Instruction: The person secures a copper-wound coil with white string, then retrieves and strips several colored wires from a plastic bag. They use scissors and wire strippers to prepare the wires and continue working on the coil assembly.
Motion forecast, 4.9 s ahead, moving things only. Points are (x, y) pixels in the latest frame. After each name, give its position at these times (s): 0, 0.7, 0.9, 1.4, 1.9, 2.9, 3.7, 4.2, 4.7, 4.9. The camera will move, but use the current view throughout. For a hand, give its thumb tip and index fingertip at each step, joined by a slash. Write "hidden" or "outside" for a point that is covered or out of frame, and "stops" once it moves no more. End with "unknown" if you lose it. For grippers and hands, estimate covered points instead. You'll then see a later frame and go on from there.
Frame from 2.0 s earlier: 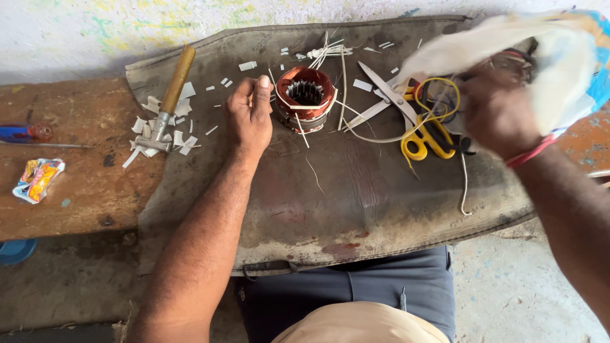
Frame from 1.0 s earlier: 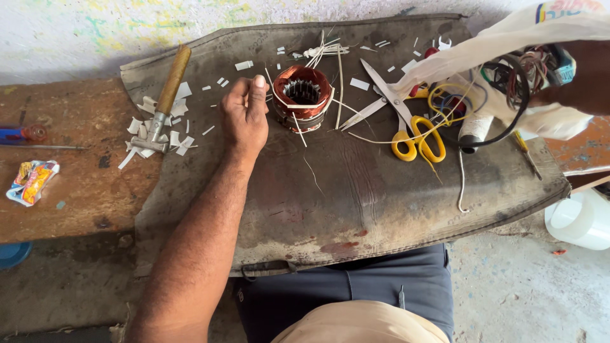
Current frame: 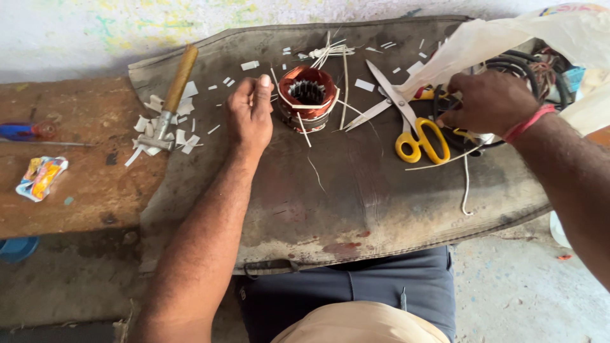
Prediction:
white plastic bag: (548, 52) (548, 52) (548, 52) (548, 52) (548, 52) (546, 82) hidden hidden (506, 91) (502, 87)
yellow and blue wires: (440, 103) (438, 69) (426, 67) (396, 77) (397, 87) (327, 135) (298, 65) (325, 48) (369, 63) (360, 101)
thick black cable: (524, 67) (458, 132) (452, 152) (464, 53) (465, 57) (428, 82) hidden hidden (413, 49) (401, 40)
long white wire sleeve: (448, 160) (393, 131) (406, 160) (434, 208) (434, 208) (434, 208) hidden hidden (469, 192) (472, 193)
red and brown wire bundle with white capacitor: (543, 76) (543, 76) (543, 76) (543, 76) (543, 76) (543, 76) hidden hidden (509, 90) (510, 88)
left hand: (267, 77)/(269, 93) (324, 87)/(321, 84) (385, 92)/(386, 78) (379, 84)/(374, 101) (407, 111)/(385, 69) (219, 41)/(262, 66) (146, 44)/(203, 56) (286, 59)/(303, 60) (322, 86)/(329, 83) (332, 100)/(335, 98)
right hand: (444, 119)/(454, 95) (459, 33)/(451, 20) (429, 61)/(409, 55) (399, 136)/(386, 125) (399, 155)/(379, 135) (431, 84)/(430, 79) unknown

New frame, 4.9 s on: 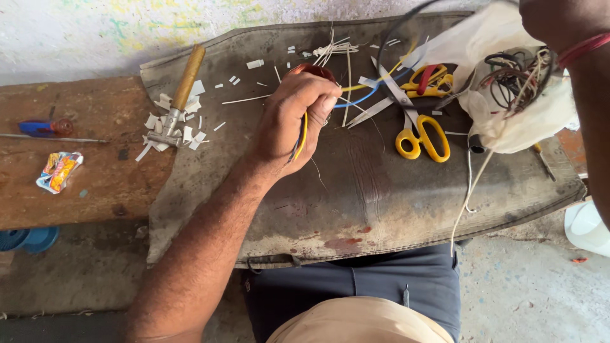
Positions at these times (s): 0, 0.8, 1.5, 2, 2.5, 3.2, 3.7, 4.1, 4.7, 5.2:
white plastic bag: (510, 81) (547, 67) (539, 91) (541, 89) (535, 87) (579, 93) (579, 93) (579, 93) (533, 86) (553, 88)
yellow and blue wires: (357, 93) (390, 136) (421, 89) (423, 86) (357, 46) (449, 53) (508, 37) (464, 55) (483, 77) (409, 124)
thick black cable: (396, 33) (425, 62) (456, 35) (456, 35) (456, 35) (456, 35) (456, 35) (436, 52) (418, 57) (414, 62)
long white wire sleeve: (474, 186) (461, 174) (493, 165) stops
red and brown wire bundle with white capacitor: (515, 81) (521, 103) (529, 134) stops
left hand: (333, 94)/(336, 92) (401, 181)/(398, 164) (430, 140)/(442, 125) (435, 130)/(442, 113) (337, 51)/(346, 40) (369, 130)/(358, 56) (400, 100)/(340, 78) (399, 81)/(402, 92) (384, 87)/(387, 98) (384, 87)/(385, 95)
right hand: (520, 16)/(514, 21) (512, 73)/(513, 71) (548, 37)/(556, 31) (549, 30)/(564, 17) (567, 20)/outside (497, 49)/(472, 61) (535, 30)/(503, 44) (492, 40)/(466, 59) (606, 27)/(574, 54) (532, 39)/(547, 30)

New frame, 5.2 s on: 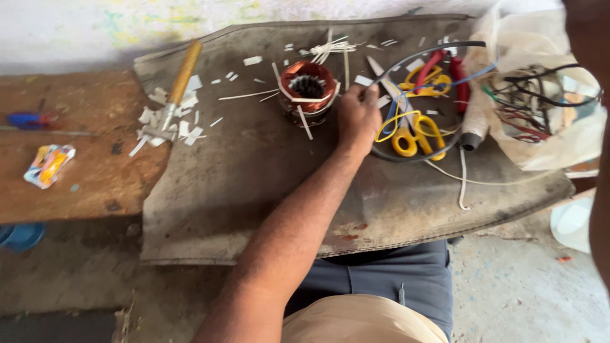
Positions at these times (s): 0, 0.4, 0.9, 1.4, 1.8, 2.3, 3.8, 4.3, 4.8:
white plastic bag: (534, 86) (521, 91) stops
yellow and blue wires: (405, 105) (405, 105) (405, 105) (405, 105) (405, 105) (405, 105) (434, 88) (360, 81) (349, 108)
thick black cable: (405, 59) (416, 58) (431, 48) (459, 31) (443, 106) (445, 109) (414, 70) stops
left hand: (374, 86)/(375, 94) (381, 88)/(386, 92) (390, 89)/(382, 88) (388, 49)/(377, 75) (400, 80)/(395, 85) (398, 90)/(393, 82) (433, 41)/(438, 17) (348, 60)/(348, 77) (334, 98)/(331, 110)
right hand: (514, 39)/(528, 31) (391, 94)/(397, 74) (412, 80)/(410, 86) (421, 34)/(409, 71) (379, 100)/(397, 116) (385, 118)/(400, 129) (439, 37)/(445, 43) (407, 60)/(405, 62) (375, 106)/(378, 112)

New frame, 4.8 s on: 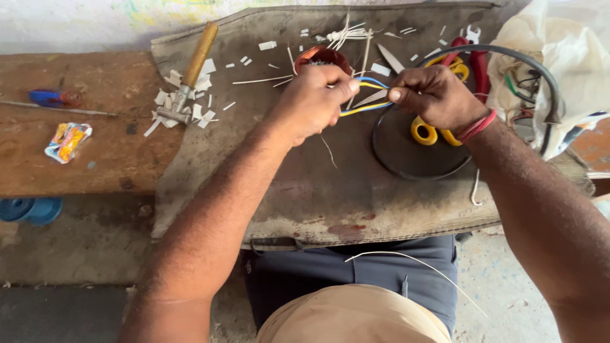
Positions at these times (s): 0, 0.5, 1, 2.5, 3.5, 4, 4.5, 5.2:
white plastic bag: (548, 81) (548, 81) (548, 81) (548, 81) (548, 81) (548, 81) (569, 95) (584, 83)
yellow and blue wires: (367, 95) (361, 100) (366, 94) (374, 69) (350, 27) (393, 2) hidden hidden
thick black cable: (438, 57) (438, 57) (438, 57) (438, 57) (458, 36) outside (473, 10) (508, 29)
left hand: (351, 86)/(348, 98) (342, 81)/(328, 109) (329, 74)/(321, 94) (349, 70)/(342, 59) (396, 68)/(390, 75) (391, 8)/(391, 11) unknown
right hand: (394, 96)/(397, 102) (394, 97)/(392, 100) (405, 91)/(404, 87) (416, 90)/(419, 89) (444, 71)/(464, 65) (533, 97)/(578, 72) (562, 123)/(602, 93) outside

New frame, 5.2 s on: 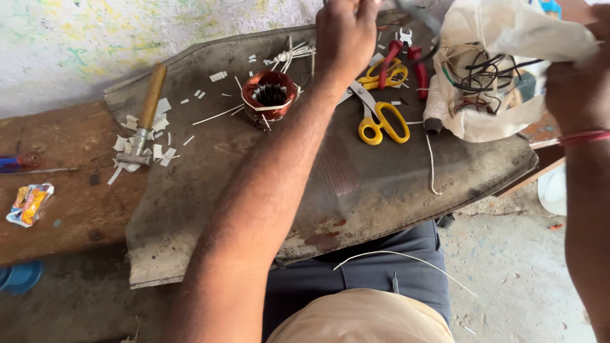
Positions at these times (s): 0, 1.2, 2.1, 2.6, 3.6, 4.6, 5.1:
white plastic bag: (505, 62) (489, 73) (484, 68) (484, 68) (479, 71) (503, 49) (513, 52)
thick black cable: (419, 29) (335, 42) stops
red and brown wire bundle with white capacitor: (474, 100) (450, 119) (423, 83) (392, 88) (350, 61) hidden hidden
left hand: outside/(374, 10) (396, 137)/(383, 133) (429, 113)/(407, 77) (399, 90)/(400, 100) (323, 43)/(320, 44) (432, 28)/outside (448, 15)/(450, 10)
right hand: (556, 59)/(574, 32) (472, 120)/(467, 115) (457, 62)/(468, 68) (400, 127)/(394, 114) (551, 46)/(518, 34) (457, 91)/(459, 73) (431, 104)/(430, 79)

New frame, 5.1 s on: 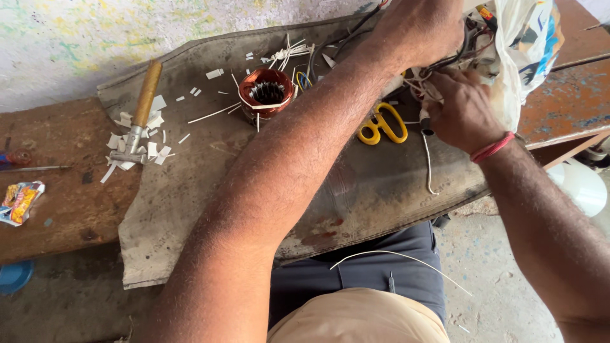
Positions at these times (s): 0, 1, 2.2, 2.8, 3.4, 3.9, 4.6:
white plastic bag: (510, 52) (499, 43) (490, 56) (472, 63) stops
thin gray wire: hidden hidden hidden (408, 16) (322, 87) (282, 86) (282, 54)
left hand: (446, 14)/(448, 10) (449, 28)/outside (427, 18)/outside outside/(234, 25) (301, 82)/(304, 83) (187, 110)/(192, 111) (193, 55)/(202, 53)
right hand: (428, 104)/(427, 79) (464, 20)/(468, 17) (455, 12)/(458, 5) (441, 20)/(441, 20) (337, 107)/(331, 99) (376, 55)/(378, 58) (358, 45)/(352, 35)

